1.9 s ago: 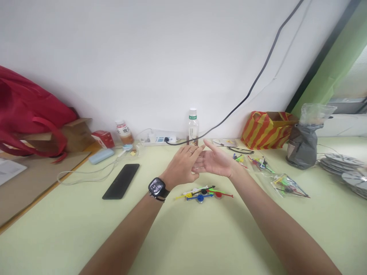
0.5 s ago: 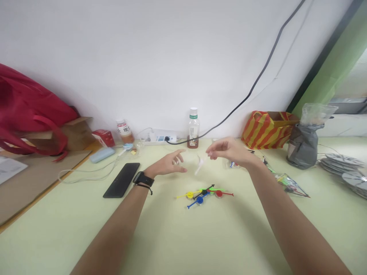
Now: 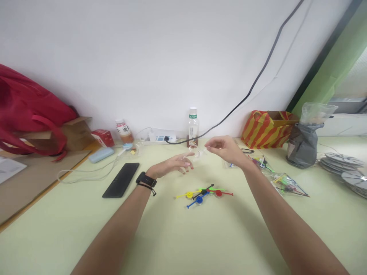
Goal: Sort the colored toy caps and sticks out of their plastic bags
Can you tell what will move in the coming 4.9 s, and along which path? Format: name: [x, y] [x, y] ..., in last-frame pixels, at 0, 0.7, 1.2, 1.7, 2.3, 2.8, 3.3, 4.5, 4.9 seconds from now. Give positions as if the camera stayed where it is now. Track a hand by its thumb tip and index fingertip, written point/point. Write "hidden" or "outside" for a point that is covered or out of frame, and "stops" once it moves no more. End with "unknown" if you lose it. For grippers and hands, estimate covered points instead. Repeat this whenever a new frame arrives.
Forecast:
white toy cap with stick: [197, 154] [176, 170] [175, 171] [175, 171] [178, 171] [181, 171] [182, 170] hidden hidden
yellow toy cap with stick: [189, 195] [189, 195] [185, 195] [197, 154] [197, 151] [189, 162] [186, 164] [182, 161] [183, 161]
blue toy cap with stick: [199, 200] [199, 200] [199, 200] [199, 200] [199, 200] [199, 200] hidden [195, 196] [197, 170]
black toy cap with stick: [204, 192] [204, 192] [204, 192] [204, 192] [204, 192] [204, 192] [204, 192] hidden [199, 174]
left hand: [191, 164]/[197, 155] [186, 165]/[191, 156] [186, 164]/[192, 157] [183, 166]/[191, 158] [185, 167]/[195, 156] [187, 167]/[198, 157] [185, 148]/[198, 159] [189, 163]/[187, 159] [191, 165]/[191, 159]
right hand: [207, 148]/[206, 149] [206, 187]/[204, 186] [183, 202]/[183, 199] [202, 145]/[200, 142] [203, 143]/[204, 144] [195, 152]/[195, 156] [202, 149]/[199, 151] [200, 198]/[198, 199] [197, 173]/[199, 170]

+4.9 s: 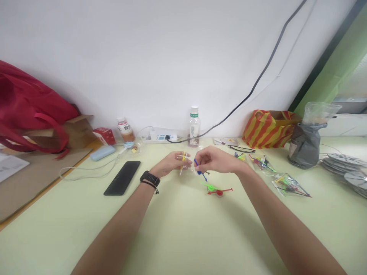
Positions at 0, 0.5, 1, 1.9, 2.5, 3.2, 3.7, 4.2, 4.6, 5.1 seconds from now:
clear plastic bag: [191, 162] [198, 163] [199, 165] [196, 167] [198, 159] [198, 159] [196, 162] [195, 162] [196, 162] [195, 165]
yellow toy cap with stick: [184, 160] [191, 162] [193, 163] [195, 174] [197, 166] [195, 166] [193, 169] [195, 169] [196, 169] [192, 169]
blue toy cap with stick: [198, 169] [217, 130] [211, 135] [209, 132] [213, 126] [223, 120] [220, 122] [207, 130] [201, 138] [202, 149]
black toy cap with stick: [200, 173] [214, 139] [213, 143] [209, 143] [212, 137] [221, 131] [219, 133] [206, 139] [203, 147] [205, 156]
left hand: [192, 164]/[192, 158] [199, 170]/[200, 163] [200, 170]/[200, 164] [198, 146]/[199, 151] [194, 149]/[199, 147] [200, 163]/[201, 152] [199, 153]/[196, 158] [200, 153]/[198, 151] [200, 160]/[197, 157] [196, 157]/[194, 159]
right hand: [198, 171]/[200, 169] [221, 125]/[224, 124] [213, 130]/[218, 131] [213, 128]/[216, 128] [219, 122]/[223, 123] [232, 115]/[234, 116] [228, 116]/[231, 118] [213, 125]/[216, 127] [205, 134]/[208, 135] [198, 148]/[203, 149]

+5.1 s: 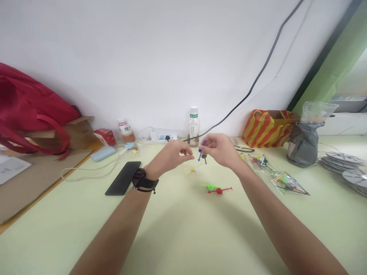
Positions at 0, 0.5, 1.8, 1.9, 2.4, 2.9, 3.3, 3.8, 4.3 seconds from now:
clear plastic bag: [194, 164] [195, 165] [196, 164] [200, 157] [198, 152] [196, 158] [199, 160] [197, 160] [192, 159]
yellow toy cap with stick: [192, 169] [193, 170] [194, 170] [199, 164] [195, 153] [192, 162] hidden hidden hidden
blue toy cap with stick: [201, 149] [201, 156] [195, 167] [199, 157] [199, 148] [194, 158] [198, 165] [197, 162] [190, 160]
black toy cap with stick: [204, 156] [202, 166] [199, 168] [205, 161] [201, 156] [198, 163] [203, 171] [202, 165] [195, 163]
left hand: [195, 157]/[193, 158] [196, 158]/[194, 159] [195, 152]/[194, 150] [193, 149]/[193, 137] [198, 164]/[196, 144] [204, 171]/[201, 164] [206, 172]/[204, 164] [206, 173]/[204, 166] [201, 169]/[197, 158]
right hand: [197, 147]/[202, 148] [200, 151]/[201, 156] [208, 154]/[206, 157] [209, 149]/[205, 153] [209, 147]/[204, 150] [205, 152]/[204, 152] [201, 153]/[197, 149] [205, 149]/[203, 151] [209, 186]/[205, 189]

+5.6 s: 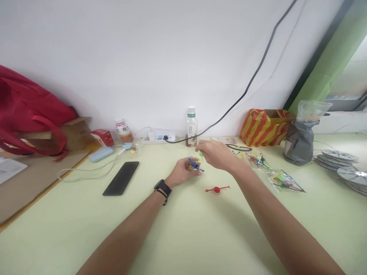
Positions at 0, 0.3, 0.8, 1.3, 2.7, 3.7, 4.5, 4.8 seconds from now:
green toy cap with stick: [201, 156] [201, 158] [202, 158] [203, 167] [200, 164] [198, 165] [194, 164] [193, 164]
red toy cap with stick: [217, 189] [217, 189] [217, 189] [217, 189] [198, 144] [190, 155] [188, 162] [187, 164]
left hand: [202, 175]/[200, 162] [203, 175]/[200, 163] [204, 174]/[201, 165] [203, 173]/[201, 166] [203, 170]/[200, 163] [187, 150]/[194, 151] [188, 154]/[188, 157] [188, 154]/[188, 158]
right hand: [205, 150]/[196, 152] [204, 151]/[196, 152] [208, 153]/[204, 158] [205, 152]/[203, 157] [203, 141]/[202, 144] [198, 150]/[192, 153] [190, 154]/[202, 165] [189, 154]/[197, 163]

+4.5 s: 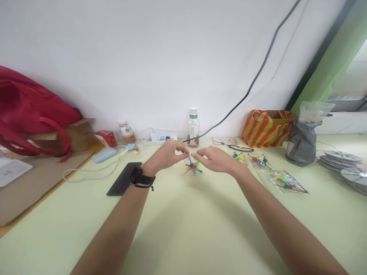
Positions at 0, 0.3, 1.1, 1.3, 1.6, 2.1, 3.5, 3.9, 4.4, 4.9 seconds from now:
clear plastic bag: [193, 163] [192, 164] [191, 170] [189, 173] [191, 179] [191, 183] [196, 197] [195, 196] [195, 195] [196, 192]
blue toy cap with stick: [192, 166] [191, 165] [190, 171] [188, 173] [189, 177] [190, 180] [194, 198] [193, 196] stops
green toy cap with stick: [197, 164] [196, 164] [195, 169] [193, 172] [195, 175] [197, 181] [204, 199] [203, 197] [202, 198] [204, 193]
red toy cap with stick: [191, 162] [190, 165] [189, 174] [189, 176] [190, 181] [192, 183] [198, 201] stops
left hand: [191, 154]/[191, 158] [191, 155]/[191, 158] [192, 158]/[193, 159] [191, 159]/[190, 158] [189, 173]/[191, 160] [190, 171]/[191, 169] [188, 175]/[189, 172] [187, 175]/[187, 175] [197, 186]/[196, 179] [200, 190]/[200, 187]
right hand: [193, 154]/[204, 165] [192, 154]/[200, 164] [188, 154]/[190, 167] [188, 153]/[186, 167] [186, 166]/[190, 173] [196, 172]/[200, 174] [208, 180]/[207, 176] [211, 176]/[208, 178] [205, 182]/[203, 174] [201, 188]/[203, 189]

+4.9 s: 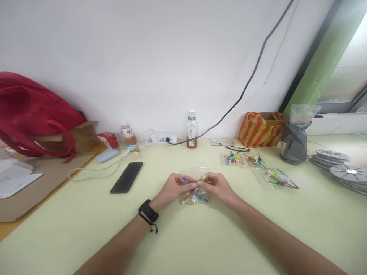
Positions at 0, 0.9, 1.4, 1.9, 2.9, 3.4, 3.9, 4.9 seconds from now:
clear plastic bag: [194, 188] [194, 190] [187, 179] [197, 195] [194, 198] [197, 200] [195, 197] [195, 194]
blue toy cap with stick: [192, 189] [193, 189] [187, 179] [196, 195] [192, 199] [195, 200] [194, 197] [193, 192]
green toy cap with stick: [201, 189] [201, 189] [193, 174] [204, 192] [202, 199] [205, 200] [202, 198] [202, 193]
red toy cap with stick: [196, 194] [197, 192] [198, 195] [199, 197] [197, 201] [200, 203] [198, 200] [197, 195]
left hand: [198, 186]/[198, 184] [195, 182]/[196, 180] [182, 167]/[184, 167] [194, 179]/[196, 180] [191, 177]/[190, 172] [192, 178]/[191, 175] stops
right hand: [199, 183]/[201, 185] [201, 178]/[200, 179] [198, 186]/[202, 197] [205, 176]/[204, 174] [203, 178]/[203, 173] [204, 177]/[203, 177] stops

